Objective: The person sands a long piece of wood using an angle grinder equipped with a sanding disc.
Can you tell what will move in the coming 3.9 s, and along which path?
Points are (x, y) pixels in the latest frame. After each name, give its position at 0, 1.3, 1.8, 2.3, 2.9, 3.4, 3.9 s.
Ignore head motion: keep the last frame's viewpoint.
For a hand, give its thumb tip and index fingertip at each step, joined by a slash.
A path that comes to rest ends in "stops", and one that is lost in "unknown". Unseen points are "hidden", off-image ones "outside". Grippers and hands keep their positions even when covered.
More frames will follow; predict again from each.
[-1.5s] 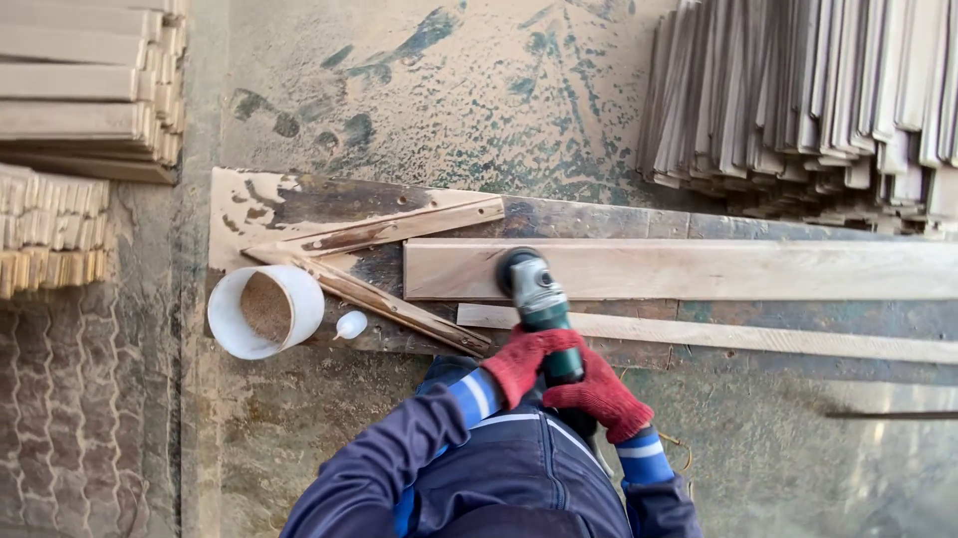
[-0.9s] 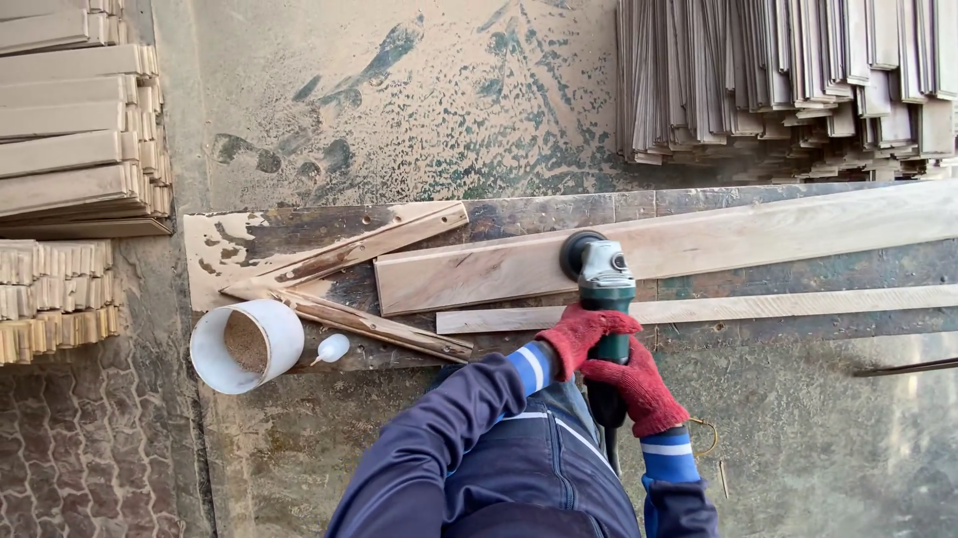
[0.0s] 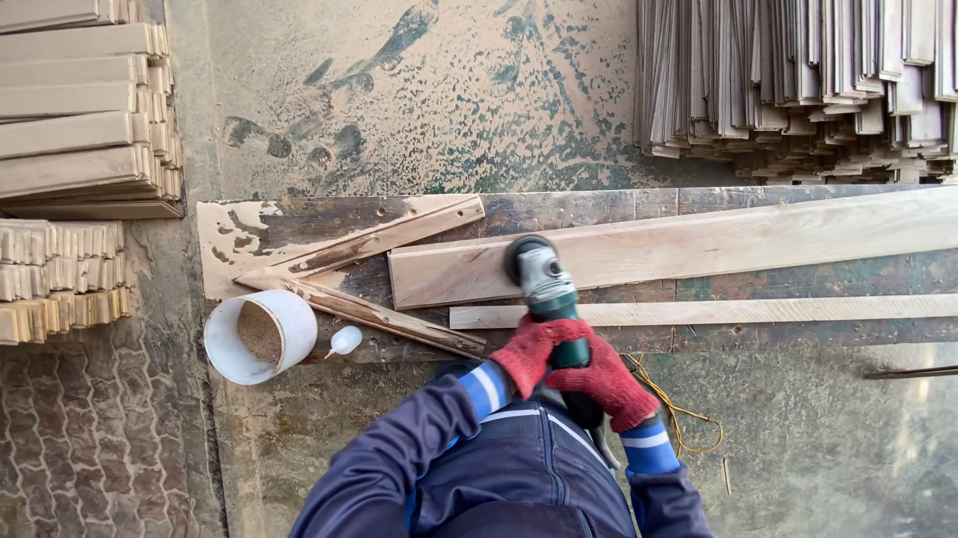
green and silver angle grinder: (554, 306) (587, 297) (701, 351) (717, 363) (720, 338) (693, 328) (618, 306)
long wide wooden plank: (704, 242) (704, 242) (654, 238) (644, 248) (700, 262) (713, 259) (712, 244)
left hand: (575, 329)/(577, 322) (609, 312)/(610, 304) (619, 224)/(615, 198) (649, 245)/(641, 215) (418, 298)/(391, 271) (429, 288)/(408, 267) (655, 336)/(642, 311)
right hand: (552, 378)/(556, 334) (578, 364)/(579, 337) (664, 396)/(668, 370) (678, 409)/(679, 380) (683, 396)/(677, 360) (664, 385)/(656, 363) (627, 370)/(619, 324)

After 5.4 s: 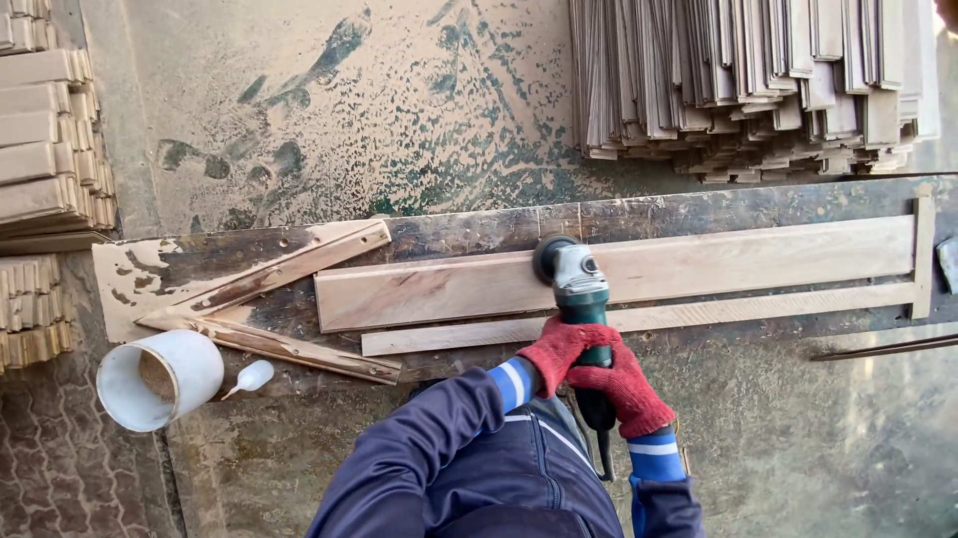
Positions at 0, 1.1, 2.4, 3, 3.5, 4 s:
green and silver angle grinder: (582, 309) (466, 326) (602, 315) (588, 322) (569, 333) (549, 337)
left hand: (611, 334)/(605, 324) (493, 341)/(500, 327) (624, 344)/(624, 334) (612, 349)/(608, 336) (589, 362)/(588, 347) (569, 368)/(573, 352)
right hand: (573, 374)/(580, 334) (481, 398)/(472, 342) (590, 379)/(596, 338) (572, 386)/(577, 358) (557, 402)/(561, 361) (545, 410)/(540, 372)

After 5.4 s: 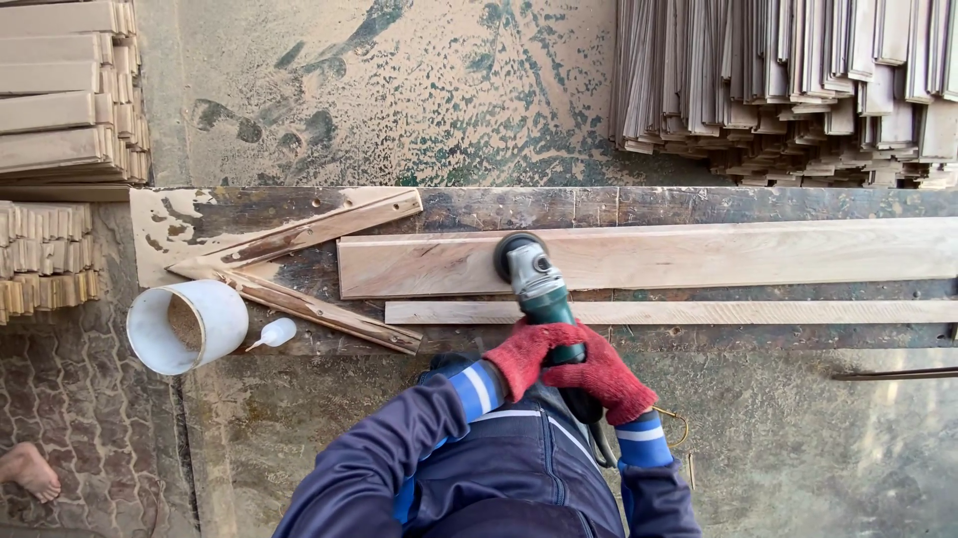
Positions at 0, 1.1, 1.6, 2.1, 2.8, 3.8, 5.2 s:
green and silver angle grinder: (546, 308) (501, 308) (628, 312) (660, 318) (522, 313) (552, 333) (501, 312)
left hand: (571, 334)/(573, 320) (529, 331)/(533, 319) (650, 339)/(647, 326) (685, 353)/(681, 336) (547, 338)/(552, 332) (572, 365)/(579, 353) (528, 336)/(535, 326)
right hand: (550, 379)/(550, 338) (511, 382)/(509, 319) (617, 378)/(617, 335) (641, 382)/(649, 344) (524, 384)/(521, 343) (548, 406)/(544, 367) (506, 380)/(505, 326)

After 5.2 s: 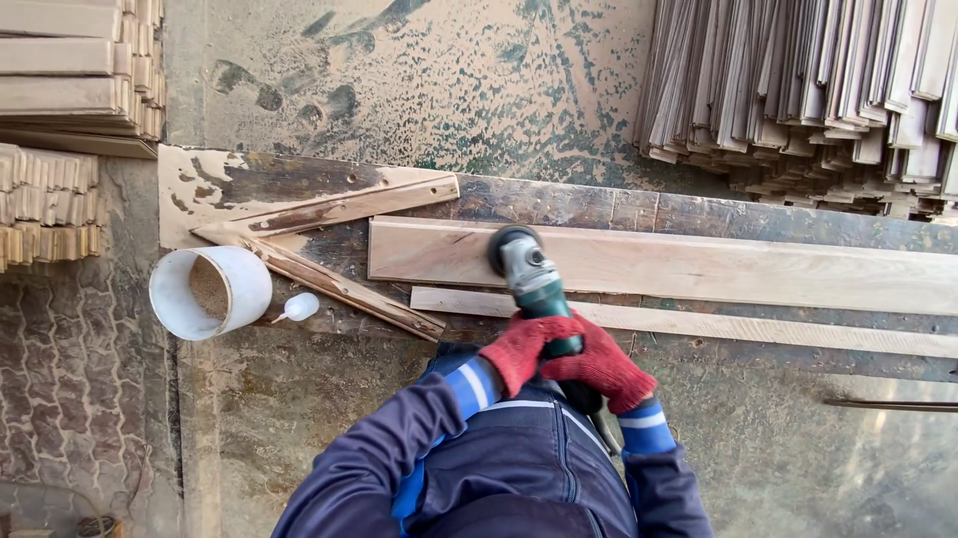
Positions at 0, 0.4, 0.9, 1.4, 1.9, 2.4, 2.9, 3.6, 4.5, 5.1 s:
green and silver angle grinder: (543, 303) (567, 303) (612, 324) (523, 323) (587, 327) (522, 284) (677, 307) (668, 326) (690, 328) (654, 297)
long wide wooden plank: (686, 267) (686, 267) (686, 267) (686, 267) (686, 267) (686, 267) (663, 257) (673, 259) (678, 259) (648, 251)
left hand: (571, 330)/(575, 322) (588, 324)/(593, 322) (632, 357)/(632, 345) (549, 351)/(553, 336) (609, 362)/(613, 356) (533, 319)/(540, 316) (521, 226)/(512, 193) (524, 229)/(526, 208) (517, 229)/(521, 207) (510, 230)/(513, 208)
right hand: (546, 374)/(546, 318) (568, 373)/(562, 328) (597, 387)/(596, 351) (528, 395)/(527, 331) (578, 395)/(578, 359) (517, 347)/(530, 302) (646, 344)/(663, 321) (641, 363)/(660, 338) (662, 357)/(683, 334) (635, 341)/(647, 312)

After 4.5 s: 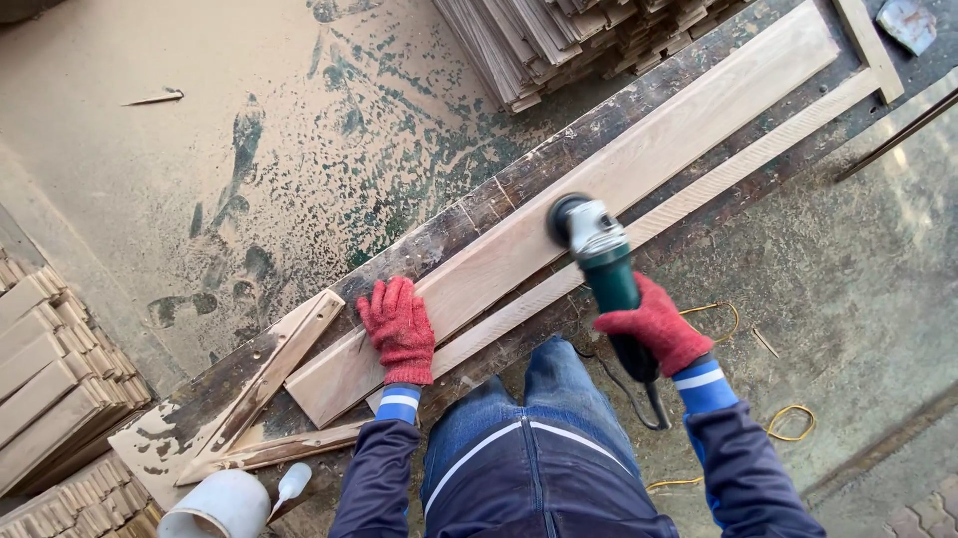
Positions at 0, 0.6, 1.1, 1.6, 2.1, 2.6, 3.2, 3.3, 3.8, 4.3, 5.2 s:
green and silver angle grinder: (608, 276) (560, 275) (679, 211) (538, 321) (500, 345) (539, 319) (548, 306) (574, 286) (441, 364) (567, 294) (555, 308)
long wide wooden plank: (576, 209) (551, 218) (564, 209) (576, 209) (561, 225) (559, 219) (557, 219) (557, 216) (564, 217) (561, 215) (546, 219)
left hand: (419, 300)/(408, 282) (416, 304)/(404, 285) (421, 298)/(410, 280) (427, 300)/(419, 275) (352, 351)/(329, 341) (352, 348)/(331, 337) (351, 347)/(331, 333) (351, 347)/(333, 333) (345, 350)/(330, 332) stops
right hand: (599, 321)/(610, 282) (566, 326)/(567, 287) (667, 252)/(671, 233) (540, 374)/(546, 329) (509, 406)/(513, 355) (538, 375)/(545, 332) (539, 363)/(545, 325) (563, 340)/(570, 309) (461, 421)/(463, 373) (558, 346)/(566, 310) (546, 365)/(556, 331)

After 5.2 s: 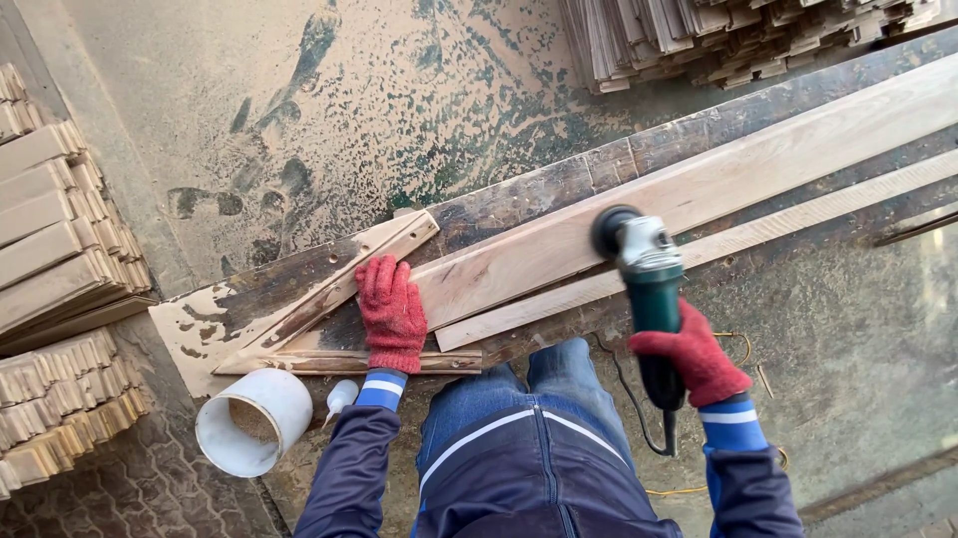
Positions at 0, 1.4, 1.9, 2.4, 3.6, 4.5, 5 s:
green and silver angle grinder: (651, 290) (583, 298) (612, 296) (534, 337) (795, 389) outside outside
long wide wooden plank: (677, 197) (669, 199) (667, 198) (671, 197) (610, 204) stops
left hand: (415, 286)/(406, 265) (414, 289)/(407, 267) (412, 289)/(404, 268) (409, 294)/(404, 271) (803, 411)/(791, 372) (731, 276)/(722, 245) (641, 335)/(622, 325)
right hand: (633, 344)/(642, 313) (589, 358)/(593, 309) (605, 351)/(609, 310) (544, 390)/(546, 340) (826, 456)/(777, 403) outside outside

